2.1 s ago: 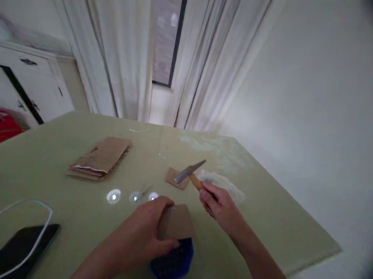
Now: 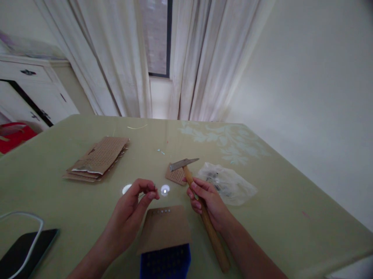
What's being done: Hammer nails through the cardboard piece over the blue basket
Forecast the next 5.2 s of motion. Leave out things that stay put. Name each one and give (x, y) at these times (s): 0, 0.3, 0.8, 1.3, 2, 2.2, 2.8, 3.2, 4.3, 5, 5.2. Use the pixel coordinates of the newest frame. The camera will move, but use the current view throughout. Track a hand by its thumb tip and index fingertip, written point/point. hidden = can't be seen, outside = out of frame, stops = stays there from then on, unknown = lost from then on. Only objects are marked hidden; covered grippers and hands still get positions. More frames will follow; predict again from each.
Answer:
wooden-handled hammer: (199, 201) (199, 202) (199, 202) (201, 196) (214, 202) (216, 199) (210, 206) (209, 207) (210, 207) (201, 210) (204, 209)
small metal nail: (156, 195) (168, 202) (169, 202) (170, 203) (172, 203) (172, 202) (173, 205) hidden hidden hidden hidden
left hand: (151, 190)/(154, 193) (165, 201)/(167, 204) (168, 204)/(171, 207) (168, 206)/(172, 206) (169, 203)/(173, 207) (169, 204)/(173, 205) (169, 204)/(173, 209) (168, 205)/(173, 210) (172, 206)/(177, 213) (173, 242)/(175, 211) (172, 243)/(178, 211)
right hand: (190, 183)/(184, 181) (190, 183)/(185, 183) (190, 184)/(185, 183) (193, 183)/(189, 187) (206, 193)/(210, 208) (207, 198)/(213, 213) (212, 215)/(197, 199) (212, 217)/(198, 201) (212, 217)/(198, 201) (207, 218)/(195, 206) (207, 219)/(195, 207)

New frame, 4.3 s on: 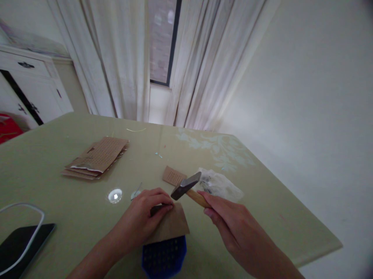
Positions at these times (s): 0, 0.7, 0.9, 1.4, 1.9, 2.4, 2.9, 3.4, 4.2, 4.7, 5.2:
wooden-handled hammer: (205, 202) (197, 206) (200, 205) (201, 196) (197, 203) stops
small metal nail: hidden (138, 195) (138, 195) (138, 195) (139, 195) (166, 190) (172, 192) (163, 191) (173, 198) stops
left hand: (170, 204)/(175, 210) (169, 236)/(172, 209) (169, 236)/(176, 209) (169, 231)/(172, 192) (134, 196)/(135, 200) (161, 193)/(160, 192) (165, 192)/(165, 194) (160, 186)/(166, 179) (171, 201)/(171, 204) stops
right hand: (206, 210)/(195, 198) (202, 212)/(191, 203) (202, 213)/(191, 204) (197, 197)/(193, 202) (190, 188)/(183, 186) (190, 187)/(184, 187) stops

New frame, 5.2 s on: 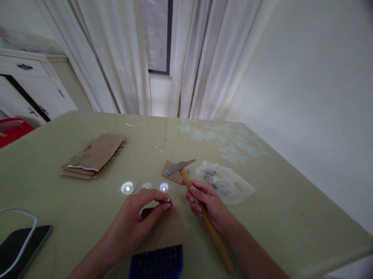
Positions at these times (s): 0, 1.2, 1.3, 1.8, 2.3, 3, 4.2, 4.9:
wooden-handled hammer: (198, 204) (204, 211) (204, 212) (212, 206) (199, 212) (193, 200) (196, 201) (198, 197)
small metal nail: (168, 201) hidden hidden (163, 214) (163, 214) (163, 214) hidden hidden
small metal nail: (138, 185) (138, 185) (138, 185) (138, 185) (138, 185) (135, 192) (167, 203) (174, 208)
left hand: (168, 203)/(169, 205) (168, 206)/(173, 211) (169, 206)/(174, 211) (165, 246)/(172, 201) (160, 245)/(170, 206) (146, 186)/(145, 190) (168, 204)/(172, 209) (171, 207)/(176, 213)
right hand: (189, 187)/(184, 187) (208, 218)/(194, 201) (206, 222)/(192, 202) (212, 214)/(198, 196) (203, 222)/(190, 206) (181, 180)/(177, 180) (185, 184)/(182, 186) (188, 184)/(187, 189)

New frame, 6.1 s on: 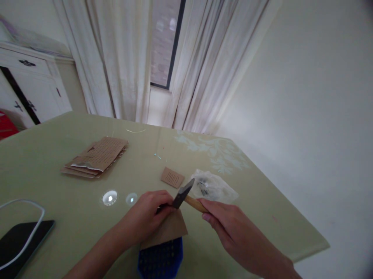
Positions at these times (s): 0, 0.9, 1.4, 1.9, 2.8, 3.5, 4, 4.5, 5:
wooden-handled hammer: (202, 208) (206, 208) (208, 209) (206, 210) (195, 195) (193, 201) stops
cardboard piece with red underside: (168, 229) (168, 225) (166, 225) (165, 226) (165, 207) (162, 195) (163, 193) (163, 192) (169, 202)
blue plastic basket: (160, 258) (160, 258) (160, 258) (160, 258) (164, 240) (161, 229) (161, 229) (161, 231) (163, 235)
left hand: (173, 207)/(176, 214) (161, 247)/(173, 212) (152, 242)/(166, 204) (151, 242)/(165, 207) (164, 216)/(164, 198) (162, 194)/(162, 196) (162, 188)/(163, 195) (161, 188)/(163, 190) (165, 216)/(165, 189)
right hand: (206, 213)/(196, 207) (209, 216)/(199, 202) (212, 217)/(201, 203) (207, 219)/(197, 207) (188, 176)/(183, 175) (187, 182)/(180, 181) (186, 182)/(180, 179) (186, 182)/(179, 179) (177, 201)/(176, 186)

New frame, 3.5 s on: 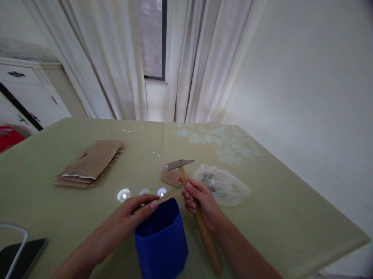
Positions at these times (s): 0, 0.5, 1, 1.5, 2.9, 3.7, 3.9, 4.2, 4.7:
wooden-handled hammer: (195, 206) (195, 206) (194, 207) (191, 208) (194, 202) (189, 191) (189, 192) (189, 193) (172, 178)
cardboard piece with red underside: (160, 201) (160, 200) (159, 199) (164, 213) (143, 199) (137, 188) (139, 188) (142, 191) (154, 193)
blue plastic basket: (161, 240) (160, 242) (159, 245) (157, 256) stops
left hand: (158, 201)/(161, 200) (156, 196)/(162, 199) (155, 196)/(161, 194) (156, 236)/(161, 195) (153, 198)/(156, 191) (147, 189)/(147, 188) (148, 190)/(146, 189) (146, 192)/(148, 192) (149, 197)/(150, 201)
right hand: (186, 184)/(179, 182) (186, 184)/(180, 179) (185, 184)/(179, 179) (176, 209)/(175, 189) (185, 187)/(179, 185) (188, 189)/(182, 176) (188, 190)/(181, 178) (189, 192)/(182, 178) (172, 193)/(166, 172)

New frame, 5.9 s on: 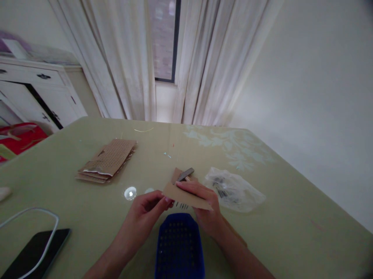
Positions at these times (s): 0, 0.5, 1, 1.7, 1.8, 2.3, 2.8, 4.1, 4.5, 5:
cardboard piece with red underside: (185, 197) (186, 202) (185, 203) (176, 230) (176, 230) (194, 183) (191, 179) (176, 211) (181, 204) (168, 238)
small metal nail: (173, 203) (173, 189) (172, 187) (164, 205) (162, 202) (141, 183) (136, 185) (133, 188) stops
left hand: (174, 198)/(174, 204) (173, 203)/(178, 203) (170, 204)/(174, 199) (168, 206)/(167, 207) (167, 205)/(168, 206) (145, 182)/(145, 183) (138, 184)/(139, 182) (172, 209)/(172, 219) (163, 196)/(167, 193) (169, 207)/(168, 213)
right hand: (189, 196)/(177, 186) (184, 203)/(181, 193) (186, 201)/(178, 193) (177, 220)/(166, 211) (177, 220)/(166, 212) (188, 187)/(184, 185) (186, 184)/(185, 182) (183, 210)/(178, 200) (194, 203)/(182, 197) (178, 223)/(167, 222)

